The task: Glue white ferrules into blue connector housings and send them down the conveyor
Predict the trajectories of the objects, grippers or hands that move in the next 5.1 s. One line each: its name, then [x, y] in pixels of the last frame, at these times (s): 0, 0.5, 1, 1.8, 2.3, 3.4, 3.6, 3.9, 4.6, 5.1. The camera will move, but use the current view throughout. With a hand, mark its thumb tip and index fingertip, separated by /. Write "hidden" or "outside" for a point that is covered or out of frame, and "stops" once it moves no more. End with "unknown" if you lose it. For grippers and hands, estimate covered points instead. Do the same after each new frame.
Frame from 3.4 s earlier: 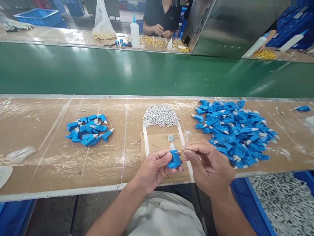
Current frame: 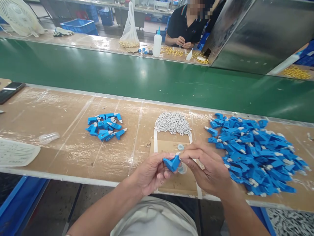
blue connector housing: [172, 163] [172, 163] [178, 169] hidden hidden hidden hidden hidden hidden hidden
blue connector housing: hidden hidden hidden hidden hidden [158, 157] [165, 158] [177, 165] [184, 175] [182, 174]
thin glue applicator stick: hidden hidden hidden hidden hidden [183, 163] [183, 164] [199, 163] [194, 169] [190, 169]
left hand: [173, 155]/[174, 161] [174, 156]/[174, 161] [181, 160]/[177, 172] [144, 110]/[139, 107] [226, 139]/[221, 135] [162, 148]/[162, 151] [166, 153]/[167, 153] [179, 163]/[182, 160] [186, 170]/[192, 172] [185, 169]/[190, 168]
right hand: [186, 159]/[181, 161] [187, 164]/[180, 163] [186, 164]/[176, 159] [224, 166]/[215, 164] [260, 181]/[245, 176] [184, 164]/[180, 164] [186, 167]/[180, 167] [209, 162]/[205, 162] [204, 172]/[203, 171] [199, 173]/[197, 172]

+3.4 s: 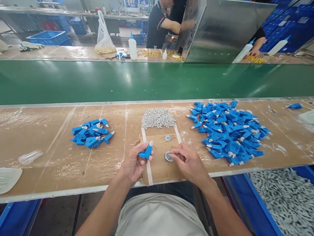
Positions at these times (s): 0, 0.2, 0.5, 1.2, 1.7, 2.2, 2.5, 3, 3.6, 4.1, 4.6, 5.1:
blue connector housing: [146, 152] [152, 151] [163, 156] [169, 162] [167, 162] [163, 160] [158, 158] [147, 154] [145, 151] [155, 152] stops
thin glue applicator stick: [170, 153] [170, 154] [182, 149] [175, 154] [172, 155] [182, 150] [171, 151] hidden hidden hidden hidden hidden
left hand: [148, 143]/[149, 147] [152, 147]/[153, 147] [163, 153]/[167, 150] [169, 157]/[175, 158] [168, 157]/[174, 155] [163, 157]/[170, 155] [157, 157]/[163, 153] [146, 151]/[151, 146] [144, 147]/[149, 144] [154, 147]/[160, 143] [157, 149]/[160, 144] [156, 150]/[161, 146]
right hand: [171, 154]/[169, 155] [173, 156]/[168, 157] [189, 146]/[186, 147] [183, 155]/[181, 153] [181, 157]/[177, 156] [187, 151]/[185, 151] [176, 152]/[173, 153] [163, 129]/[162, 131] [160, 127]/[160, 130] [161, 141]/[162, 147] [162, 146]/[162, 150] [160, 148]/[160, 148]

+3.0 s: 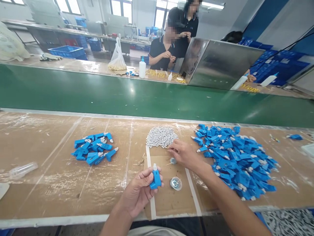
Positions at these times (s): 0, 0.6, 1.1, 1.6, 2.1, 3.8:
blue connector housing: [156, 179] [154, 175] [167, 180] [169, 181] [167, 182] hidden
left hand: [155, 174]/[159, 169] [153, 171]/[158, 166] [168, 174]/[172, 169] [170, 176]/[172, 169] [169, 177]/[172, 172] unknown
right hand: [171, 149]/[169, 151] [168, 147]/[167, 150] [176, 169]/[175, 174] [175, 173]/[173, 177] [173, 175]/[172, 173] [209, 139]/[207, 140]

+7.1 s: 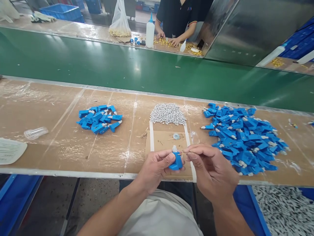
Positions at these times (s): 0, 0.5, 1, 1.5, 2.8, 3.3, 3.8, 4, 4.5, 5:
blue connector housing: [176, 161] [172, 159] [165, 157] [152, 155] hidden [163, 149] [166, 152] [166, 152] [167, 153] [165, 159]
left hand: [176, 155]/[185, 158] [173, 154]/[180, 156] [165, 153]/[171, 152] [151, 150]/[156, 149] unknown
right hand: [191, 155]/[191, 155] [199, 155]/[198, 153] [183, 154]/[181, 152] [176, 126]/[174, 128] unknown

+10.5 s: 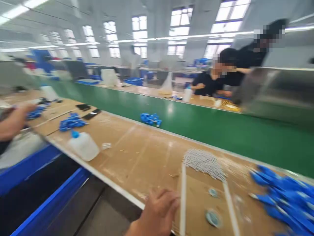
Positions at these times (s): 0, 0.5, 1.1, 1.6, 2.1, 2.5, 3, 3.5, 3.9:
blue connector housing: hidden hidden hidden hidden hidden hidden hidden [259, 208] [201, 189]
left hand: [174, 205]/[183, 199] [120, 167]/[122, 164] [154, 169]/[157, 164] [164, 199]/[173, 195] [176, 208]/[185, 204] [192, 221]/[205, 218] [201, 223]/[216, 223] [235, 197]/[252, 213] [200, 188]/[206, 190]

